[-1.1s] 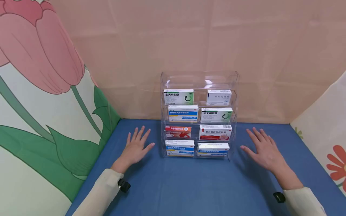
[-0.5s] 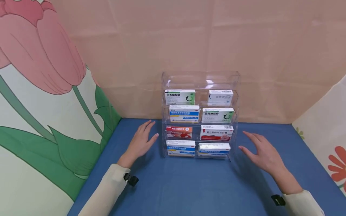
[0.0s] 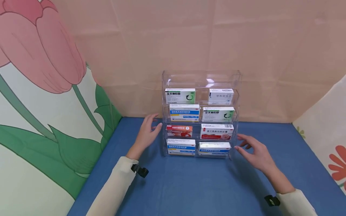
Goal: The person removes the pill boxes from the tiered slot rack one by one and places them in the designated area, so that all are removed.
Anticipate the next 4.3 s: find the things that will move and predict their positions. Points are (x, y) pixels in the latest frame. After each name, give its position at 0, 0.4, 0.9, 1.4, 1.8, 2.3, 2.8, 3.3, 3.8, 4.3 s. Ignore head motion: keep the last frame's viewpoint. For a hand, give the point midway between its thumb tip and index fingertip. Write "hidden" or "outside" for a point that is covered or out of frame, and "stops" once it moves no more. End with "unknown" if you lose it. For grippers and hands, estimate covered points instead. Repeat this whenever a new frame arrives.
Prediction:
white and blue pill box: (215, 149) (215, 149) (215, 149) (214, 149) (214, 149) (214, 148) (214, 145) (210, 148) (205, 158) (198, 163)
left hand: (158, 118) (161, 113) (162, 109) (162, 105) stops
right hand: (234, 142) (229, 145) (224, 147) (223, 147) (223, 147) (223, 146) (223, 143) (219, 144) (211, 150) (205, 155)

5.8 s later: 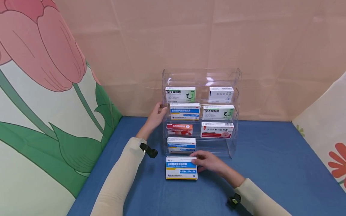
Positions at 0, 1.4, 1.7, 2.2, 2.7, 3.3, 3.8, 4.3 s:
right hand: (188, 159) (195, 154) (196, 148) (194, 144) (192, 142) (190, 143) (189, 143) (192, 141)

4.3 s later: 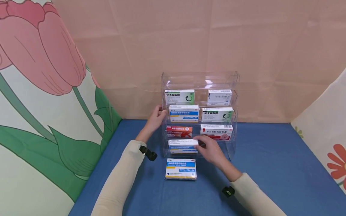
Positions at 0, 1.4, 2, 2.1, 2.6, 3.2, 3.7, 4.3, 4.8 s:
white and blue pill box: (183, 146) (198, 152) (207, 157) (210, 159) (216, 164) (218, 170) stops
right hand: (191, 143) (207, 146) (215, 150) (218, 150) (223, 154) (225, 159) (225, 161) (227, 160) (230, 152)

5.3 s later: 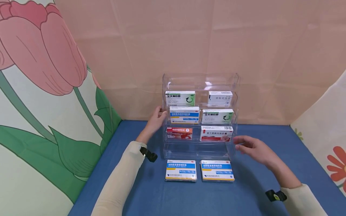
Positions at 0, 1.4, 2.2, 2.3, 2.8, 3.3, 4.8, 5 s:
right hand: (231, 143) (222, 127) (213, 129) (213, 129) (212, 131) (215, 131) (218, 130) (218, 132)

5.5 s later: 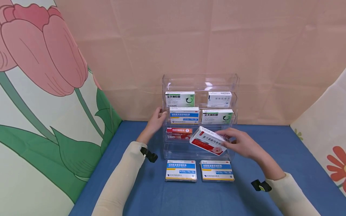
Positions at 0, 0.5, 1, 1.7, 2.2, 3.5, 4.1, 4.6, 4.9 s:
white and red pill box: (209, 142) (205, 148) (200, 155) (194, 167) (187, 177) (181, 195) stops
right hand: (216, 139) (211, 146) (206, 150) (199, 161) (192, 169) (187, 184) (191, 170) (193, 151) (194, 141)

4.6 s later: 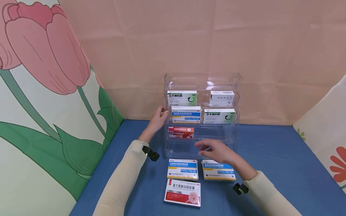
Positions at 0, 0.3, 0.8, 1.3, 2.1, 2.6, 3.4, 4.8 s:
red and orange pill box: (181, 133) (181, 133) (181, 133) (181, 133) (181, 133) (185, 130) (194, 131) (208, 148)
right hand: (195, 151) (195, 140) (194, 131) (190, 130) (186, 131) (191, 127) (200, 127) (215, 143)

